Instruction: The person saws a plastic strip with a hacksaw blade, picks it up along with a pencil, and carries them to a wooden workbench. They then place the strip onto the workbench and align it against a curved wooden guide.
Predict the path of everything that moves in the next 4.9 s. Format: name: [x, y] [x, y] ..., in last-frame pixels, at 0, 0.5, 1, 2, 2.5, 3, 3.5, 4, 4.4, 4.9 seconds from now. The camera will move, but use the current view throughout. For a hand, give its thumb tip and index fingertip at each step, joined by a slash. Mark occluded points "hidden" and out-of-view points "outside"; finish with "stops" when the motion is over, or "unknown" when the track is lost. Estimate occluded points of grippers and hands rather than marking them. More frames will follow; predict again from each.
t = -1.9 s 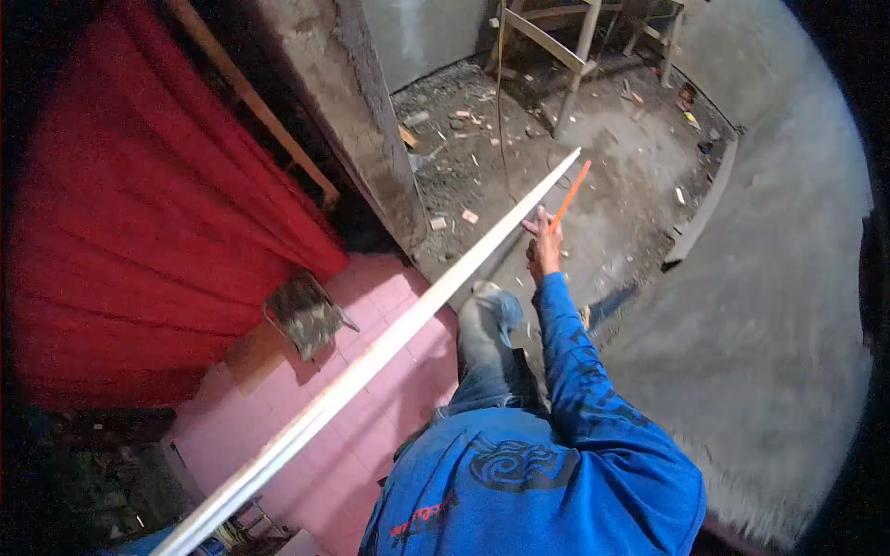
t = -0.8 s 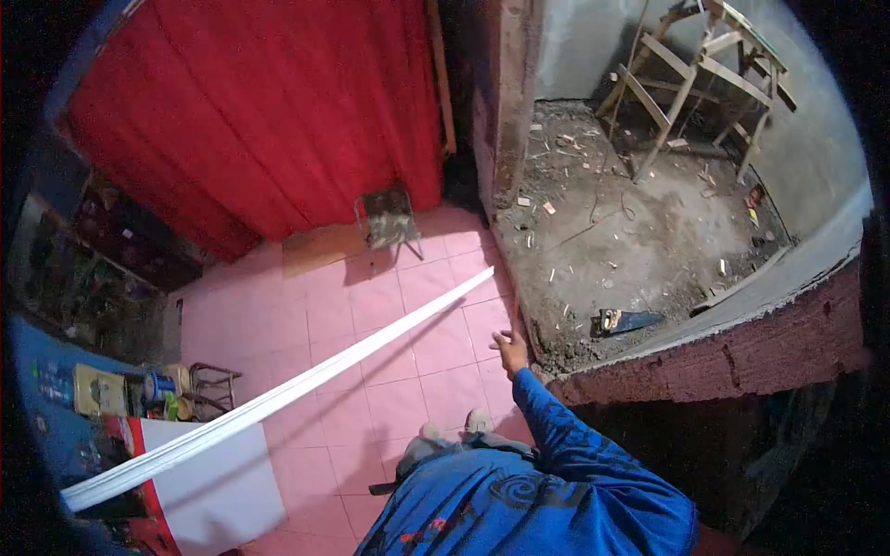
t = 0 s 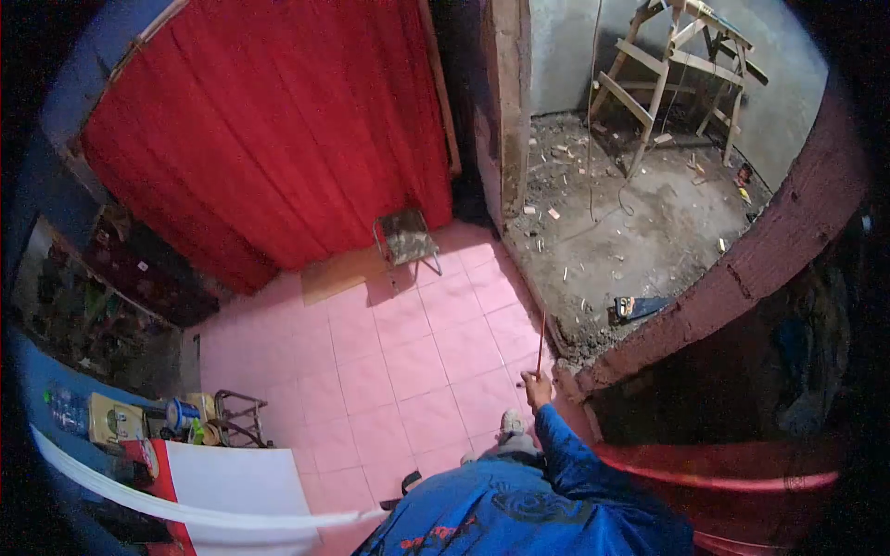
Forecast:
long white plastic trim strip: [206, 329] [123, 249] [361, 280] [456, 329] [457, 270] [496, 210] [558, 191] [623, 146] [648, 131] [686, 104]
orange hacksaw blade: [522, 296] [509, 300] [423, 112] [505, 235] [520, 211] [659, 248] [685, 191] [668, 92] [678, 81] [708, 99]

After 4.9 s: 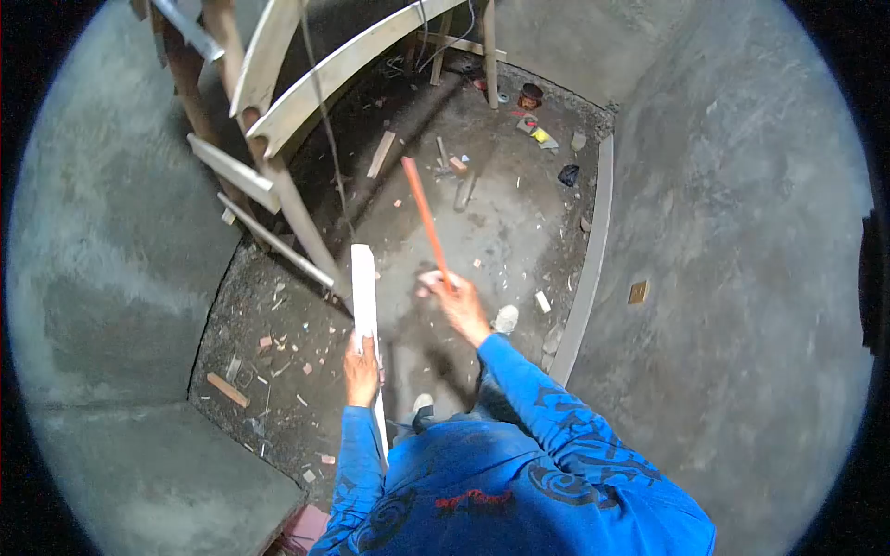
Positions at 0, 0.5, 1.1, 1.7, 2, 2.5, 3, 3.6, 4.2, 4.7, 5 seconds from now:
long white plastic trim strip: [371, 347] [466, 154] [510, 71] [508, 68] [499, 68] [501, 70] [500, 67] stops
orange hacksaw blade: [427, 222] [568, 136] [586, 90] [550, 51] [524, 49] [510, 48] [503, 52] [501, 54] [494, 47] stops
left hand: [367, 331]/[373, 335] [469, 162]/[465, 174] [511, 72]/[504, 81] [508, 65]/[501, 74] [501, 66]/[497, 77] [501, 56]/[499, 66] stops
right hand: [428, 279]/[422, 281] [572, 160]/[563, 168] [598, 102]/[594, 110] [564, 55]/[562, 58] [540, 54]/[536, 55] [528, 54]/[523, 54] [523, 59]/[518, 57] [522, 61]/[516, 59] [514, 55]/[509, 52] stops

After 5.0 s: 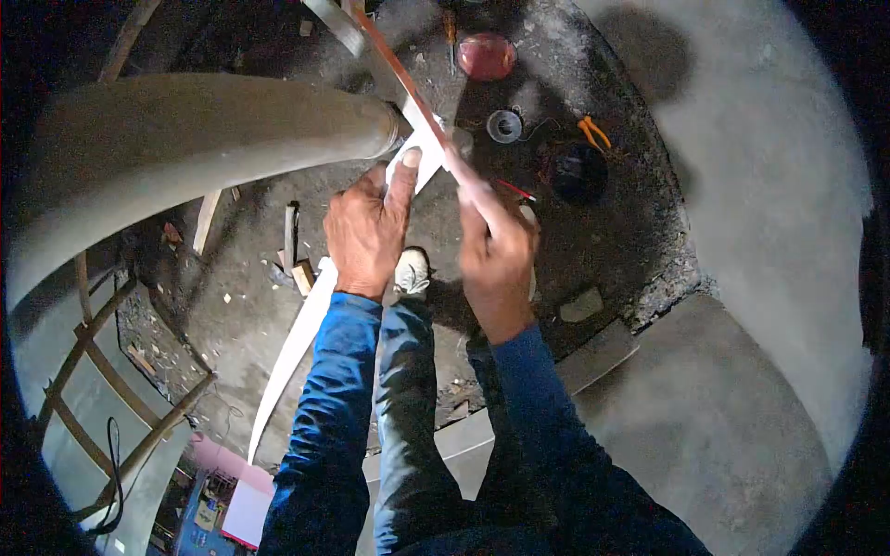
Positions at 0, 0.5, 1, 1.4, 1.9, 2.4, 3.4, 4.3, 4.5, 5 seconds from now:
orange hacksaw blade: [405, 79] [430, 112] [417, 61] [440, 122] [454, 124] [442, 128] [449, 130] [421, 84] [448, 105] [444, 113]
right hand: [472, 205]/[461, 166] [475, 237]/[470, 193] [459, 158]/[455, 132] [502, 244]/[489, 201] [507, 260]/[493, 214] [500, 255]/[484, 206] [513, 252]/[494, 203] [484, 201]/[466, 144] [487, 230]/[473, 175] [490, 245]/[484, 192]

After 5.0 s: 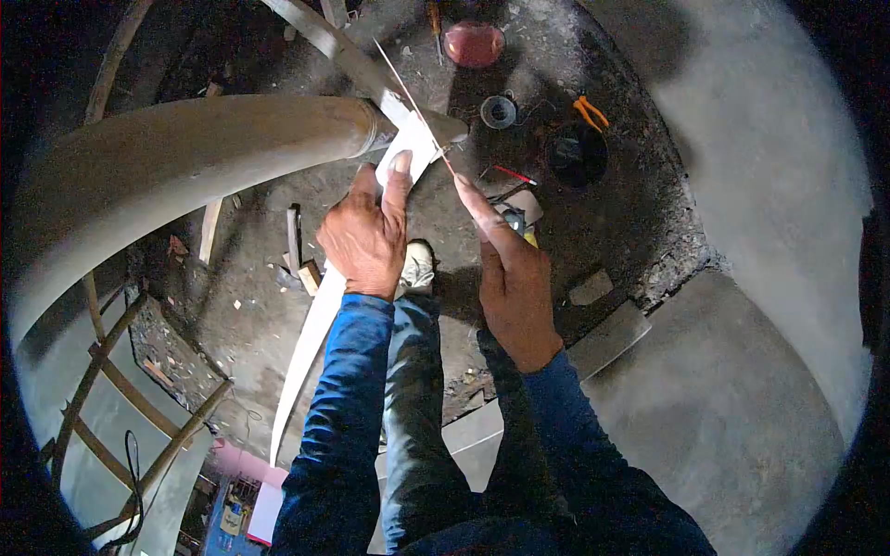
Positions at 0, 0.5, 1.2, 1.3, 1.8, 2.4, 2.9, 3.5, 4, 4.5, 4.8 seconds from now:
long white plastic trim strip: [318, 317] [319, 323] [323, 323] [323, 324] [301, 418] outside outside hidden hidden hidden hidden
orange hacksaw blade: [414, 107] [416, 102] [401, 81] [410, 85] [537, 187] [617, 275] stops
left hand: [405, 163]/[380, 186] [405, 160]/[379, 183] [405, 162]/[377, 189] [403, 162]/[375, 187] [411, 226]/[377, 225] outside outside outside unknown
right hand: [479, 236]/[468, 182] [487, 230]/[469, 178] [466, 182]/[448, 131] [475, 187]/[464, 136] [628, 336]/[640, 312] [361, 535]/[339, 495] unknown

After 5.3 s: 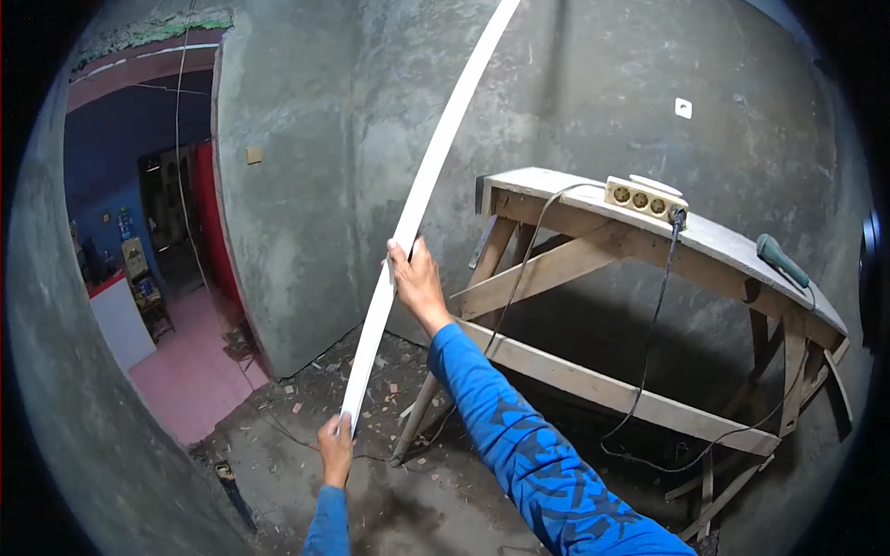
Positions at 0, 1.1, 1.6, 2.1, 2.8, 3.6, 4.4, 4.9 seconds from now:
long white plastic trim strip: [399, 250] [444, 316] [505, 346] [673, 391] [780, 209] [729, 184] [702, 201] [687, 199]
left hand: [346, 413]/[352, 428] [434, 362]/[448, 383] [512, 395]/[527, 409] [697, 312]/[694, 302] [699, 127]/[705, 134] [613, 134]/[582, 136] [600, 163]/[576, 175] [559, 174]/[548, 159]
right hand: [395, 241]/[403, 248] outside/[486, 540] outside outside [819, 289]/[832, 285] [801, 237]/[809, 233] [798, 260]/[799, 251] [807, 255]/[805, 235]

